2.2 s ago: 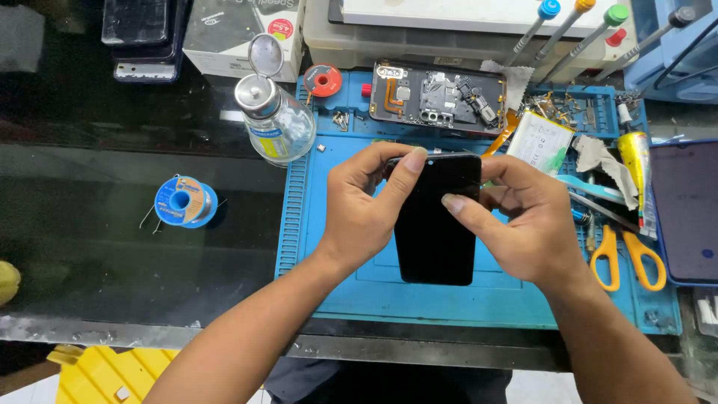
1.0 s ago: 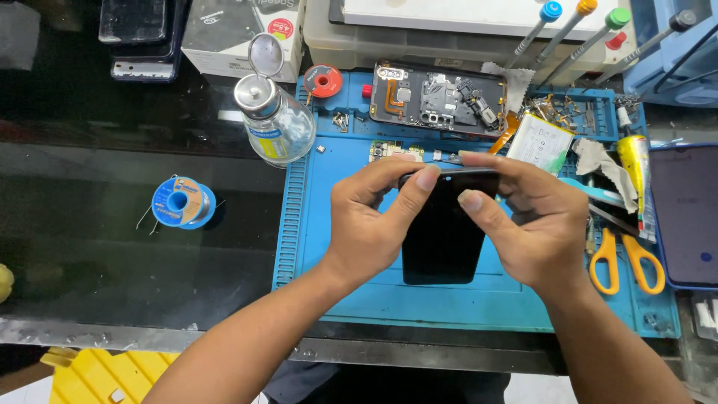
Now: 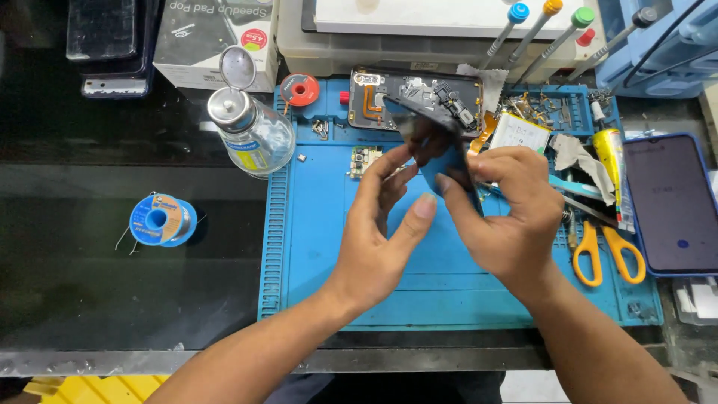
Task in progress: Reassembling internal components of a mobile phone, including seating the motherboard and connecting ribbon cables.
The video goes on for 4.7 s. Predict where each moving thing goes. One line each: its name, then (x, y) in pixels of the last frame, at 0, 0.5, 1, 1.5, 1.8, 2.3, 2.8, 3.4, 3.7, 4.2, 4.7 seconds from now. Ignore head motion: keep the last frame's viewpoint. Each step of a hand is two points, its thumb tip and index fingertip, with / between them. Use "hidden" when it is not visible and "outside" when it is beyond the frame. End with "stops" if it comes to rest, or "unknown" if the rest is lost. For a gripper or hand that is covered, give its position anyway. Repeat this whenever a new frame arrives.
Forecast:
phone screen and frame assembly: (441, 155) (391, 167) (430, 166) (418, 155) (408, 164) (400, 174) (398, 175) (292, 112) (320, 120) (325, 121) (327, 122)
small green circuit board with antenna wire: hidden (469, 187) (469, 187) (469, 187) (469, 187) (469, 187) (469, 187) (469, 187) (461, 174) (461, 179) (460, 192)
left hand: (428, 204)/(407, 151) (393, 170)/(395, 152) (408, 181)/(413, 141) (418, 185)/(420, 162) (397, 164)/(401, 152) (385, 157)/(386, 174) (384, 156)/(386, 145) (266, 105)/(253, 84) (293, 115)/(285, 96) (300, 119)/(290, 98) (302, 122)/(293, 104)
right hand: (446, 174)/(471, 172) (451, 207)/(475, 169) (461, 180)/(453, 154) (450, 180)/(447, 150) (439, 189)/(433, 161) (430, 199)/(421, 171) (428, 203)/(420, 173) (496, 153)/(498, 151) (465, 183)/(479, 166) (467, 188)/(477, 176) (470, 191)/(477, 191)

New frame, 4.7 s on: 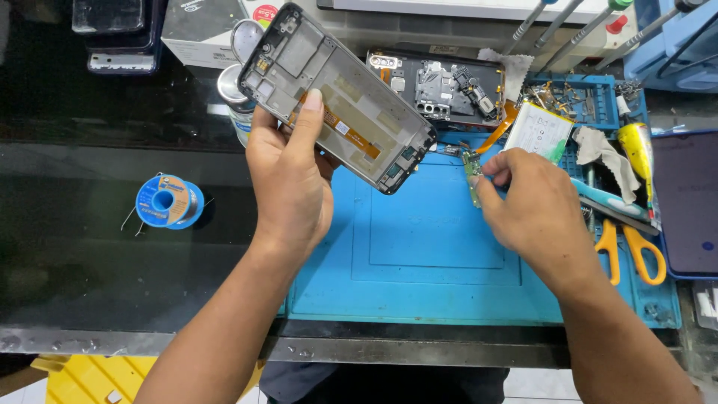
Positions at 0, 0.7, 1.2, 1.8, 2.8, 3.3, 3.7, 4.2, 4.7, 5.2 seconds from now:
phone screen and frame assembly: (338, 100) (329, 98) (331, 92) (384, 124) (433, 233) (440, 222) (431, 209) (431, 209) (433, 213) (406, 201)
small green circuit board with antenna wire: (473, 178) (539, 185) (631, 149) (476, 160) (489, 179) (504, 158) (507, 143) (487, 143) (473, 146) (611, 89)
left hand: (312, 98)/(303, 79) (301, 91)/(289, 67) (305, 97)/(294, 68) (367, 132)/(343, 101) (436, 220)/(452, 180) (440, 212)/(442, 174) (430, 176)/(435, 154) (432, 182)/(439, 127) (413, 147)/(440, 133) (378, 124)/(395, 110)
right hand: (483, 180)/(490, 180) (548, 172)/(538, 166) (642, 144)/(640, 124) (483, 153)/(456, 146) (506, 170)/(483, 171) (518, 159)/(517, 136) (520, 150)/(518, 129) (502, 172)/(507, 143) (503, 161)/(511, 143) (638, 102)/(633, 79)

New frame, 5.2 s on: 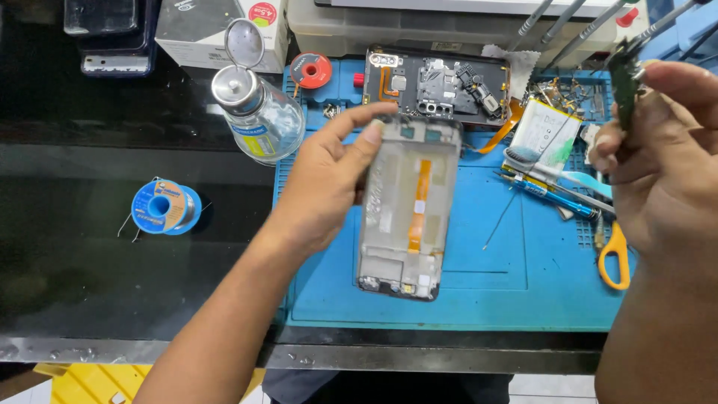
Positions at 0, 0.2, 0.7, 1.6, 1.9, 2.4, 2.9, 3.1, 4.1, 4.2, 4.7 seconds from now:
phone screen and frame assembly: (408, 206) (366, 160) (305, 127) (331, 160) (418, 248) (426, 231) stops
small green circuit board with antenna wire: (623, 88) (611, 106) (497, 204) (549, 165) (606, 108) (462, 176) (445, 171) (444, 170) (437, 168) stops
left hand: (379, 128)/(396, 113) (306, 77)/(324, 54) (215, 56)/(233, 18) (272, 72)/(296, 46) (414, 170)/(434, 165) (411, 162)/(429, 145) (405, 148)/(436, 154) (408, 150)/(437, 154) (414, 161)/(424, 156) stops
right hand: (651, 100)/(646, 77) (638, 105)/(625, 88) (516, 178)/(482, 160) (577, 137)/(551, 110) (643, 105)/(627, 81) (500, 185)/(498, 174) (477, 183)/(472, 170) (476, 183)/(471, 166) (463, 183)/(456, 155) (461, 188)/(457, 160) (466, 183)/(458, 164)

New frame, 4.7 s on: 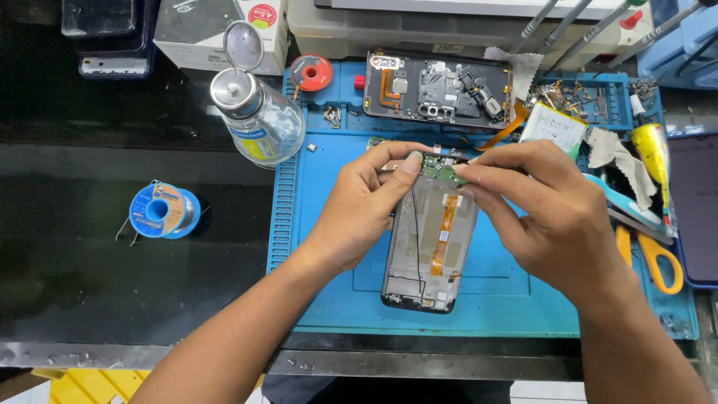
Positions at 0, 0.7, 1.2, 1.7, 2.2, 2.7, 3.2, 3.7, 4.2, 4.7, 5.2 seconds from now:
phone screen and frame assembly: (431, 233) (432, 232) (433, 233) (437, 237) (432, 250) (431, 263) (439, 258) (437, 258) (421, 271) (448, 182) (392, 121)
small green circuit board with antenna wire: (440, 169) (443, 171) (444, 170) (453, 174) (453, 188) (458, 207) (473, 197) (482, 212) (477, 231) (540, 166) (468, 173)
left hand: (417, 159)/(431, 158) (435, 185)/(440, 148) (435, 182)/(443, 150) (424, 168)/(439, 159) (425, 166)/(437, 178) (439, 183)/(455, 190) (434, 177)/(449, 172) (447, 205)/(460, 176) (450, 220)/(458, 187) (331, 105)/(356, 102) (458, 204)/(435, 155)
right hand: (471, 187)/(464, 168) (473, 184)/(469, 170) (479, 180)/(471, 171) (501, 168)/(501, 137) (482, 181)/(469, 151) (466, 196)/(457, 160) (484, 182)/(473, 150) (489, 196)/(467, 159) (475, 212)/(449, 174) (553, 147)/(552, 91) (483, 166)/(496, 120)

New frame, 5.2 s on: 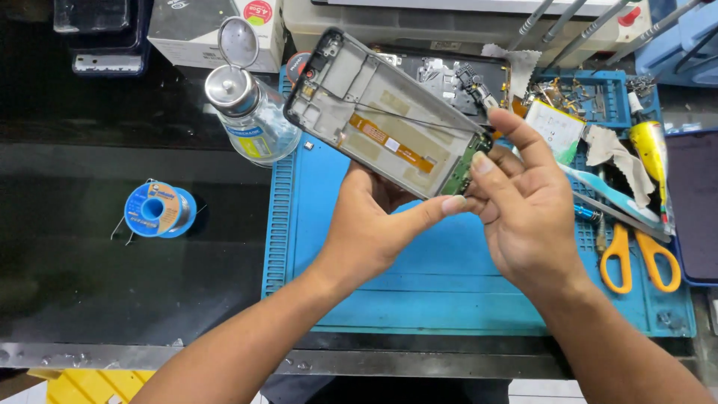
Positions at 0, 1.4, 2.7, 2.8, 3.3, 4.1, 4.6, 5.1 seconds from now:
phone screen and frame assembly: (388, 118) (409, 106) (412, 110) (416, 110) (422, 113) (429, 117) (422, 110) (418, 110)
small green circuit board with antenna wire: (464, 169) (430, 195) stops
left hand: (455, 200)/(431, 152) (441, 200)/(422, 138) (447, 202)/(427, 145) (448, 203)/(427, 145) (452, 208)/(418, 122) (450, 209)/(416, 115) (450, 204)/(416, 112) (450, 205)/(420, 124)
right hand: (480, 162)/(492, 116) (462, 167)/(479, 145) (474, 173)/(465, 138) (468, 181)/(460, 148) (473, 187)/(462, 155) (482, 182)/(469, 155) (481, 180)/(468, 149) (482, 168)/(473, 146)

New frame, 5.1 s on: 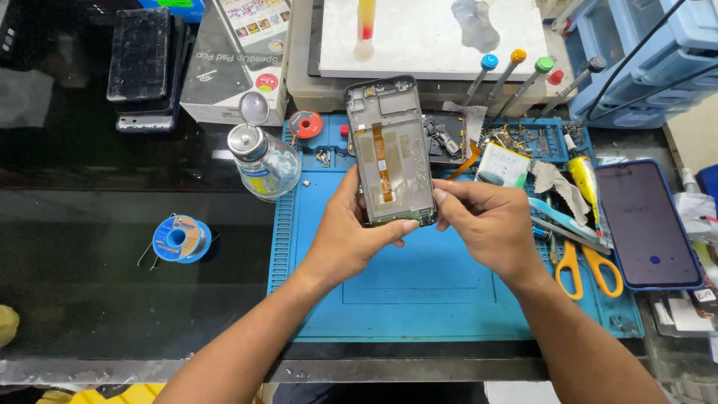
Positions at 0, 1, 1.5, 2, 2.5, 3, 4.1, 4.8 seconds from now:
phone screen and frame assembly: (390, 153) (416, 174) (434, 188) (438, 192) (434, 183) (409, 166) (396, 153) (387, 167)
small green circuit board with antenna wire: (405, 218) (419, 238) (430, 253) (431, 256) (431, 250) (422, 229) (412, 218) (425, 223)
left hand: (416, 224)/(392, 163) (430, 245)/(416, 177) (437, 259)/(428, 185) (438, 264)/(433, 193) (439, 257)/(424, 179) (430, 238)/(412, 168) (421, 228)/(394, 156) (336, 172)/(363, 146)
right hand: (445, 196)/(437, 179) (455, 178)/(452, 159) (474, 164)/(472, 150) (483, 158)/(472, 166) (490, 155)/(471, 150) (451, 198)/(446, 166) (433, 226)/(436, 156) (443, 211)/(434, 163)

